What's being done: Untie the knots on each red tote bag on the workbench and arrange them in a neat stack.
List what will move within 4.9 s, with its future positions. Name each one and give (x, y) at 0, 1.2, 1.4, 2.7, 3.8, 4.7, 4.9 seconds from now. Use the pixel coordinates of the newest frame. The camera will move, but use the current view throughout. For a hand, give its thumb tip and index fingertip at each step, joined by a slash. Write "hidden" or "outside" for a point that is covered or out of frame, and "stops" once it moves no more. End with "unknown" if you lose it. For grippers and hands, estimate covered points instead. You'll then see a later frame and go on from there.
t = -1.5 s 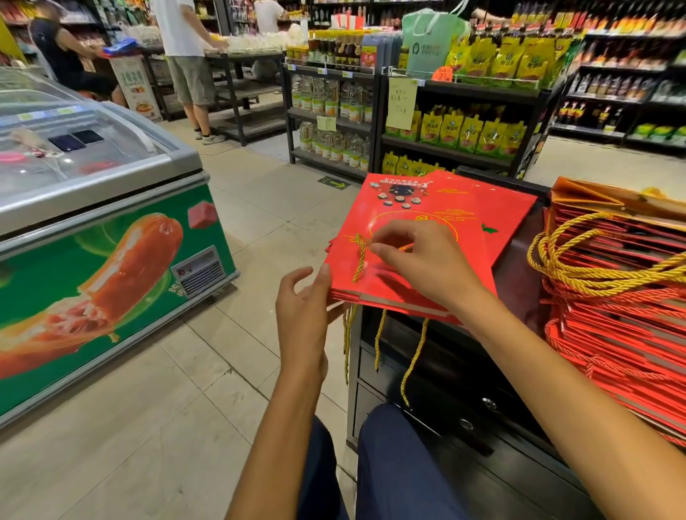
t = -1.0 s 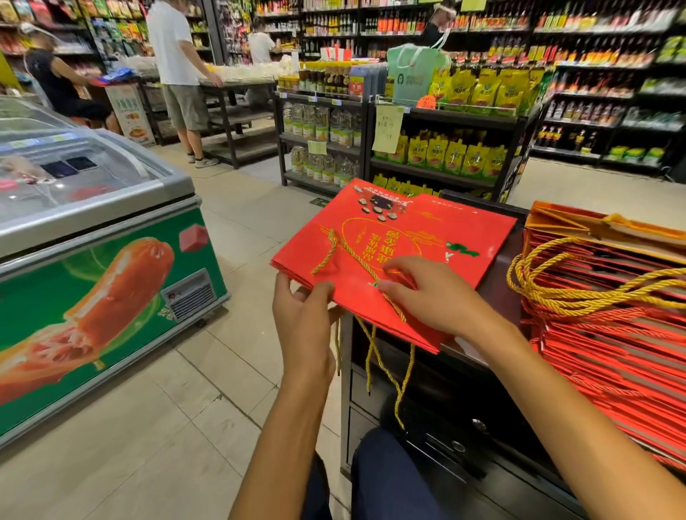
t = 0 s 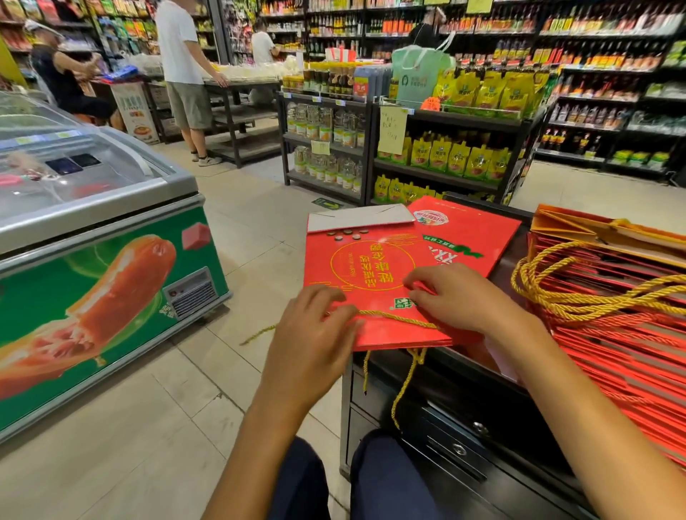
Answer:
red gift bag with gold circle design: (373, 273) (410, 274) (408, 274) (394, 272) (384, 269) (386, 275) (388, 274)
left hand: (358, 319)/(349, 308) (336, 326)/(344, 318) (357, 340)/(354, 317) (347, 316)/(346, 299) (350, 307)/(355, 300) (311, 294)/(301, 293) (334, 315)/(338, 310)
right hand: (409, 291)/(403, 284) (351, 293)/(349, 272) (341, 298)/(343, 294) (374, 313)/(353, 297) (387, 288)/(356, 268) (363, 303)/(361, 301) (365, 285)/(364, 288)

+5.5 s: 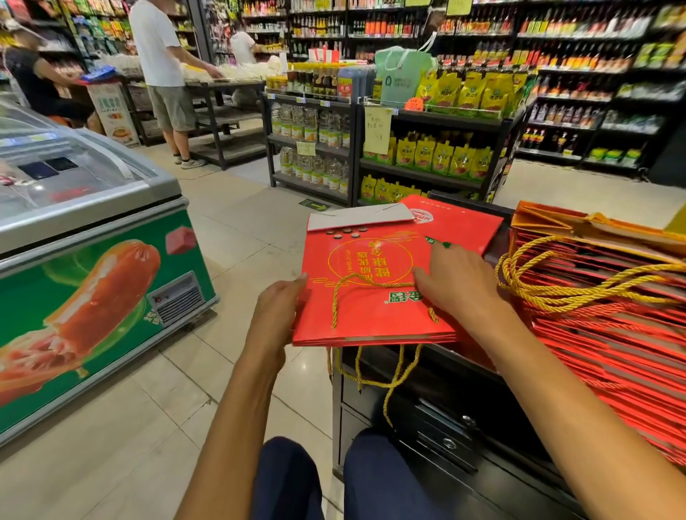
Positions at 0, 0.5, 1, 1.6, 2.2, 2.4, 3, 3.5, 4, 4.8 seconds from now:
red gift bag with gold circle design: (371, 271) (358, 247) (552, 111) (641, 235) (636, 255) (643, 249) (646, 238) stops
red gift bag with white lettering: (450, 228) (450, 228) (450, 228) (450, 228) (450, 228) (450, 228) (450, 228) (409, 260) (414, 258) (402, 269)
left hand: (305, 269)/(310, 285) (283, 246)/(279, 242) (442, 107)/(443, 113) (580, 214)/(549, 227) (578, 250)/(554, 268) (590, 237)/(570, 265) (355, 270)/(363, 274) (338, 309)/(350, 293) (351, 266)/(345, 271) (341, 305)/(341, 289)
right hand: (420, 263)/(436, 261) (405, 232)/(421, 249) (608, 108)/(646, 128) (633, 228)/(661, 225) (638, 257)/(648, 256) (644, 237)/(647, 243) (407, 275)/(395, 262) (393, 309)/(386, 297) (342, 311)/(355, 293) (409, 248)/(402, 234)

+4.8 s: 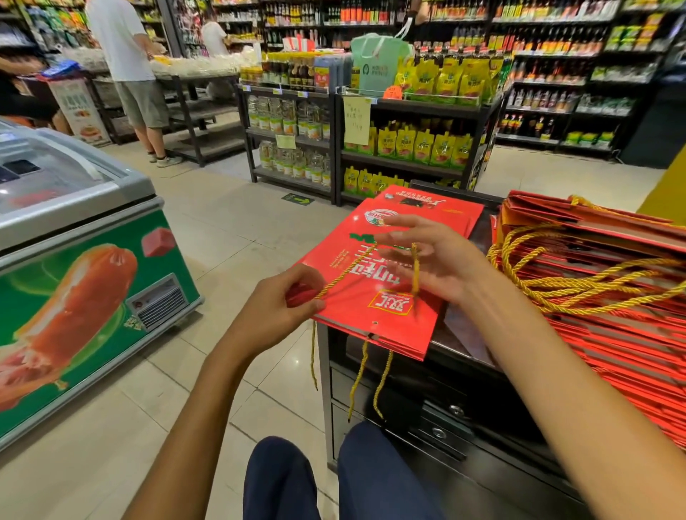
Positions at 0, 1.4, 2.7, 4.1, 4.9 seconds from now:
red gift bag with white lettering: (384, 263) (374, 262) (369, 253) (371, 263) (366, 265)
left hand: (323, 304)/(322, 287) (351, 318)/(349, 303) (345, 281)/(323, 267) (343, 308)/(340, 292) (327, 300)/(329, 310)
right hand: (390, 241)/(382, 227) (389, 305)/(383, 303) (379, 290)/(375, 274) (385, 297)/(383, 293) (375, 306)/(377, 291)

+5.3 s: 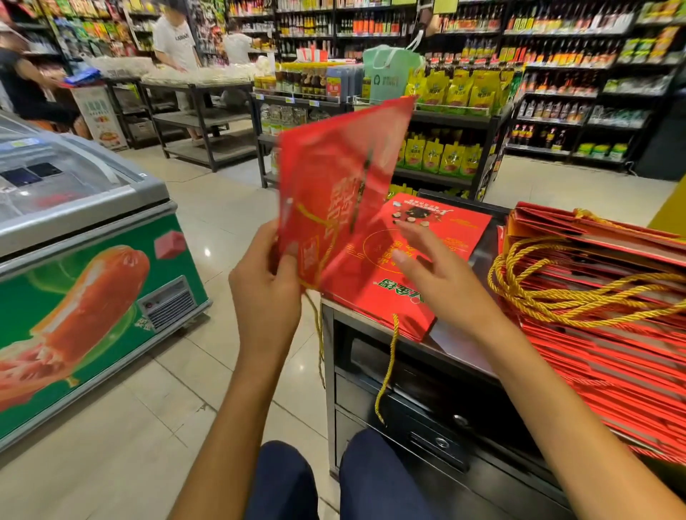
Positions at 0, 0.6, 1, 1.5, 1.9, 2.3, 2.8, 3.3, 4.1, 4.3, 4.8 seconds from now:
red gift bag with white lettering: (341, 193) (362, 274) (366, 274) (371, 276) (372, 279) (373, 279) (369, 275) (364, 275) (358, 273) (357, 273) (351, 267)
left hand: (292, 243)/(302, 219) (354, 328)/(351, 308) (334, 291)/(328, 287) (370, 321)/(383, 310) (350, 282)/(348, 275) (333, 280)/(337, 273) (340, 314)/(339, 305) (349, 326)/(357, 312) (335, 311)/(345, 300) (334, 307)/(341, 294) (342, 309)/(334, 305)
right hand: (394, 251)/(394, 221) (381, 310)/(378, 290) (382, 310)/(377, 290) (374, 313)/(355, 278) (389, 275)/(381, 278) (400, 273)/(399, 265) (346, 315)/(345, 309) (400, 312)/(398, 312) (391, 301)/(381, 301) (381, 301)/(374, 304) (387, 290)/(369, 275)

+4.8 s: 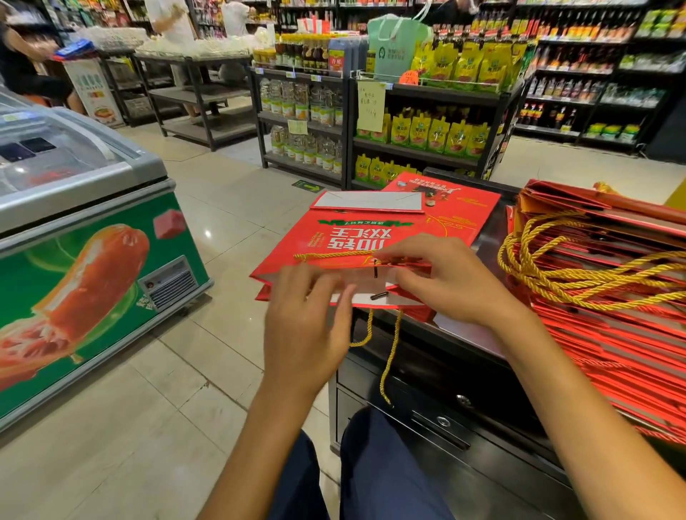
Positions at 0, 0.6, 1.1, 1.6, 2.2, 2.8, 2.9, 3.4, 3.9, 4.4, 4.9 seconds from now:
red gift bag with white lettering: (356, 244) (353, 245) (357, 251) (353, 252) (356, 252) (369, 139) (419, 101) outside (679, 205) (657, 221) (581, 192)
left hand: (346, 288)/(337, 283) (368, 282)/(374, 290) (339, 295)/(336, 278) (350, 322)/(353, 298) (298, 245)/(287, 266) (286, 132)/(276, 149) (324, 99)/(316, 122) (561, 171)/(531, 181) (600, 205)/(580, 235) (594, 208)/(582, 227) (383, 257)/(394, 257)
right hand: (392, 268)/(374, 253) (388, 263)/(374, 250) (390, 290)/(375, 279) (385, 270)/(385, 270) (389, 259)/(412, 256) (418, 141)/(443, 151) (465, 102)/(495, 118) outside (634, 202)/(639, 215) (628, 226)/(628, 223) (459, 228)/(447, 222)

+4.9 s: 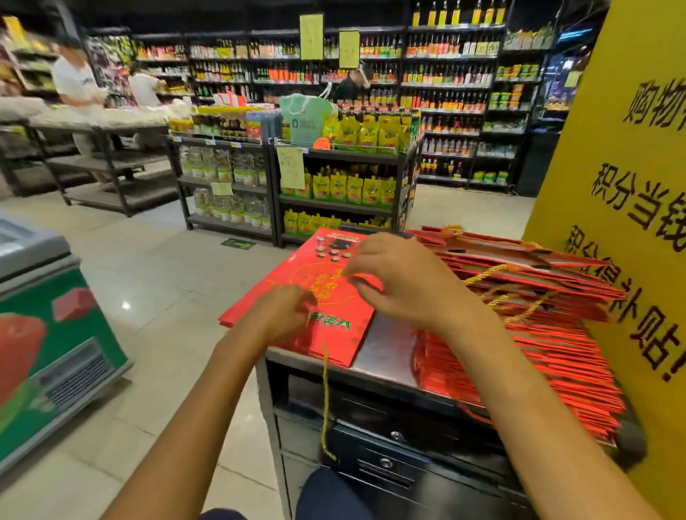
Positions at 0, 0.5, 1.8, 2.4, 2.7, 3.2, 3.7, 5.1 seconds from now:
red gift bag with gold circle design: (316, 289) (311, 299) (305, 317) (303, 321) (302, 321) (299, 325) (291, 325) (293, 334)
left hand: (303, 312)/(315, 311) (272, 335)/(280, 333) (254, 374)/(253, 355) (257, 378)/(254, 358) (257, 377)/(255, 355) (255, 374)/(254, 352) (244, 358)/(238, 339) (224, 358)/(226, 366)
right hand: (356, 282)/(347, 277) (345, 383)/(317, 374) (325, 347)/(293, 347) (278, 358)/(270, 351) (276, 356)/(275, 355) (273, 349)/(268, 355) (260, 364)/(254, 341) (277, 353)/(275, 349)

